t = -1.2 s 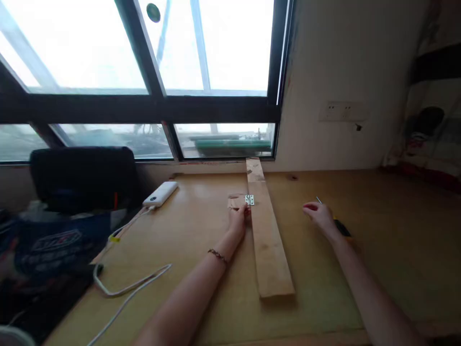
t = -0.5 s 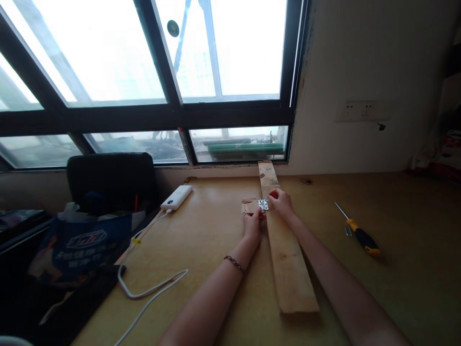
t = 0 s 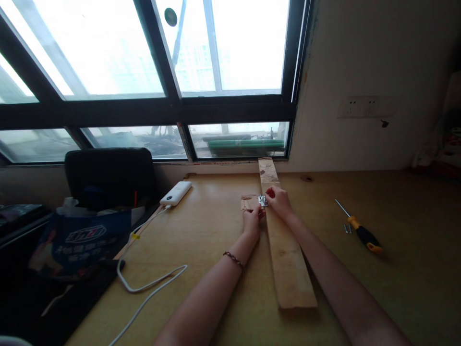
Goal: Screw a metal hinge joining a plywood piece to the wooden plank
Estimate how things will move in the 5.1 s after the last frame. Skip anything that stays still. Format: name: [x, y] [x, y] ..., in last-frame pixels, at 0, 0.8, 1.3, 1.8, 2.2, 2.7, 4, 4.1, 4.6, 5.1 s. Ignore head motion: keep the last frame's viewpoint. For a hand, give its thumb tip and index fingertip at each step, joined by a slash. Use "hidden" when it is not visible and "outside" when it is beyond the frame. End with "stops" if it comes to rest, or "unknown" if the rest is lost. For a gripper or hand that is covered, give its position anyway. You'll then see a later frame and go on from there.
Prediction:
yellow and black screwdriver: [362, 232] [362, 232] [362, 232] [362, 232] [362, 232] [362, 232] [362, 232] [362, 232] [354, 219] [359, 221]
small plywood piece: [249, 203] [250, 202] [250, 202] [250, 203] [251, 202] [250, 202] [252, 203] [253, 202] [259, 206] [256, 205]
left hand: [262, 205]/[260, 204] [263, 204]/[261, 204] [262, 204]/[260, 204] [261, 205]/[260, 205] [261, 205]/[259, 207] [248, 202]/[251, 207] [251, 204]/[245, 205] [251, 204]/[244, 203] [257, 201]/[259, 209] [259, 205]/[262, 217]
right hand: [267, 195]/[266, 195] [267, 195]/[267, 197] [268, 195]/[267, 197] [266, 196]/[267, 197] [263, 210]/[259, 190] [259, 211]/[262, 186] [259, 208]/[263, 183] [260, 202]/[264, 182] [353, 212]/[355, 215] [358, 221]/[365, 215]

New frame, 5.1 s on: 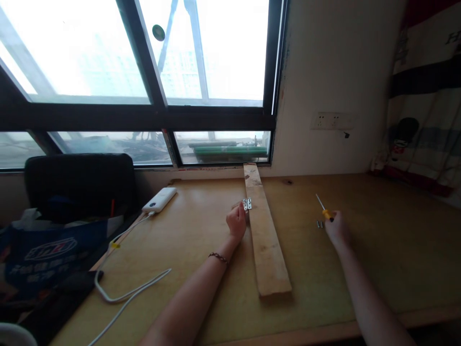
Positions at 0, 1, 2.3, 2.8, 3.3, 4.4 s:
yellow and black screwdriver: [328, 216] [235, 169] [211, 169] [231, 175] [227, 175] [235, 175]
left hand: [242, 206]/[246, 218] [238, 166]/[233, 168] [223, 161]/[218, 165] [240, 167]/[237, 172] [235, 168]/[233, 172] [245, 175]/[236, 175]
right hand: [327, 216]/[332, 212] [255, 185]/[259, 177] [244, 215]/[247, 187] [244, 215]/[247, 190] [244, 214]/[246, 195] [244, 213]/[246, 196]

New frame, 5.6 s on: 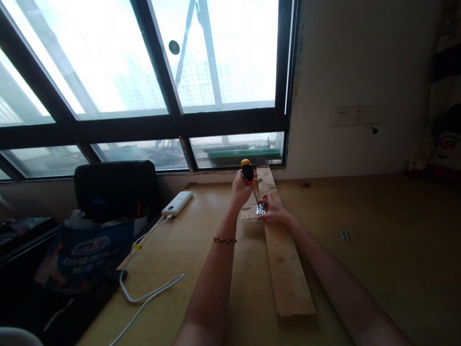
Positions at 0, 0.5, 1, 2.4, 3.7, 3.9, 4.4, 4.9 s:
yellow and black screwdriver: [249, 178] [249, 179] [248, 180] [248, 177] [227, 179] [236, 178] [245, 179] [248, 180]
left hand: [258, 183]/[251, 174] [262, 182]/[247, 176] [261, 181]/[252, 173] [259, 178]/[255, 175] [231, 170]/[225, 171] [241, 171]/[234, 171] [252, 173]/[245, 172] [255, 174]/[249, 174]
right hand: [258, 219]/[262, 200] [258, 220]/[261, 200] [258, 219]/[261, 200] [258, 219]/[261, 201] [264, 214]/[269, 193] stops

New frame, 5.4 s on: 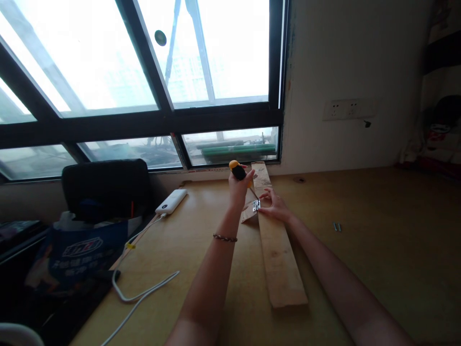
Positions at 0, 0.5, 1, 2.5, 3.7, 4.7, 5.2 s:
yellow and black screwdriver: [243, 177] [245, 176] [251, 178] [252, 175] [253, 189] [215, 268] [208, 266]
left hand: [254, 171]/[247, 169] [255, 175]/[243, 171] [264, 181]/[250, 174] [260, 183]/[254, 174] [261, 192]/[260, 182] [214, 255]/[226, 251] [201, 254]/[217, 249]
right hand: [259, 210]/[263, 190] [259, 210]/[263, 190] [259, 210]/[263, 190] [259, 210]/[263, 191] [267, 208]/[272, 190] [336, 221]/[334, 221] [335, 223]/[331, 221]

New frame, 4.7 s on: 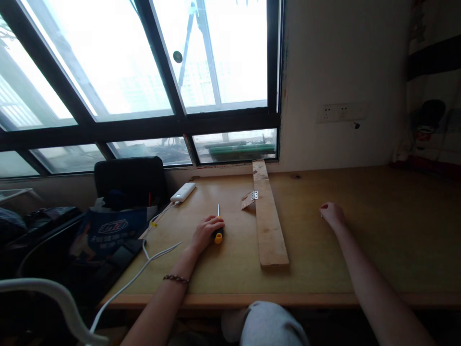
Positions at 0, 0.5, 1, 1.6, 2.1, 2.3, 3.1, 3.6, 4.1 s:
yellow and black screwdriver: [218, 230] [213, 229] [214, 228] [211, 219] stops
small metal screw: hidden hidden hidden hidden [303, 198] [285, 197] [251, 190] stops
left hand: [218, 229]/[227, 227] [207, 229]/[220, 226] [217, 226]/[223, 223] [229, 228]/[234, 215] [246, 208]/[243, 193] [244, 207]/[240, 198] [239, 203]/[240, 201] stops
right hand: [322, 210]/[321, 209] [321, 211]/[319, 209] [316, 209]/[316, 206] [316, 207]/[316, 204] [305, 199]/[304, 198] [288, 198]/[286, 198] [253, 193]/[254, 192] [253, 196]/[252, 194] [252, 197]/[251, 197]

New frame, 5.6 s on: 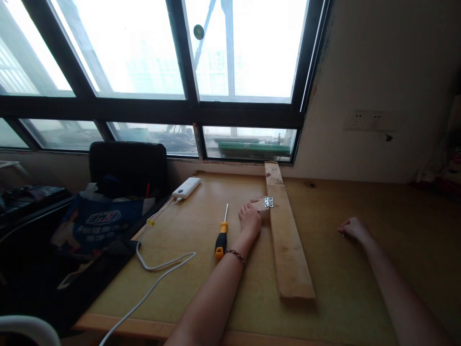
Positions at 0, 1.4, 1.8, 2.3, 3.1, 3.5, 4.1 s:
yellow and black screwdriver: [222, 236] [222, 236] [222, 236] [222, 236] [224, 235] [231, 163] [254, 169]
small metal screw: [343, 233] [273, 202] hidden hidden hidden hidden hidden
left hand: [252, 211]/[251, 207] [252, 211]/[252, 206] [252, 211]/[251, 206] [252, 212]/[252, 204] [218, 230]/[229, 231] [227, 167]/[229, 169] [255, 165]/[255, 177]
right hand: [339, 229]/[342, 230] [271, 203]/[272, 203] [266, 212]/[267, 190] [265, 212]/[266, 193] stops

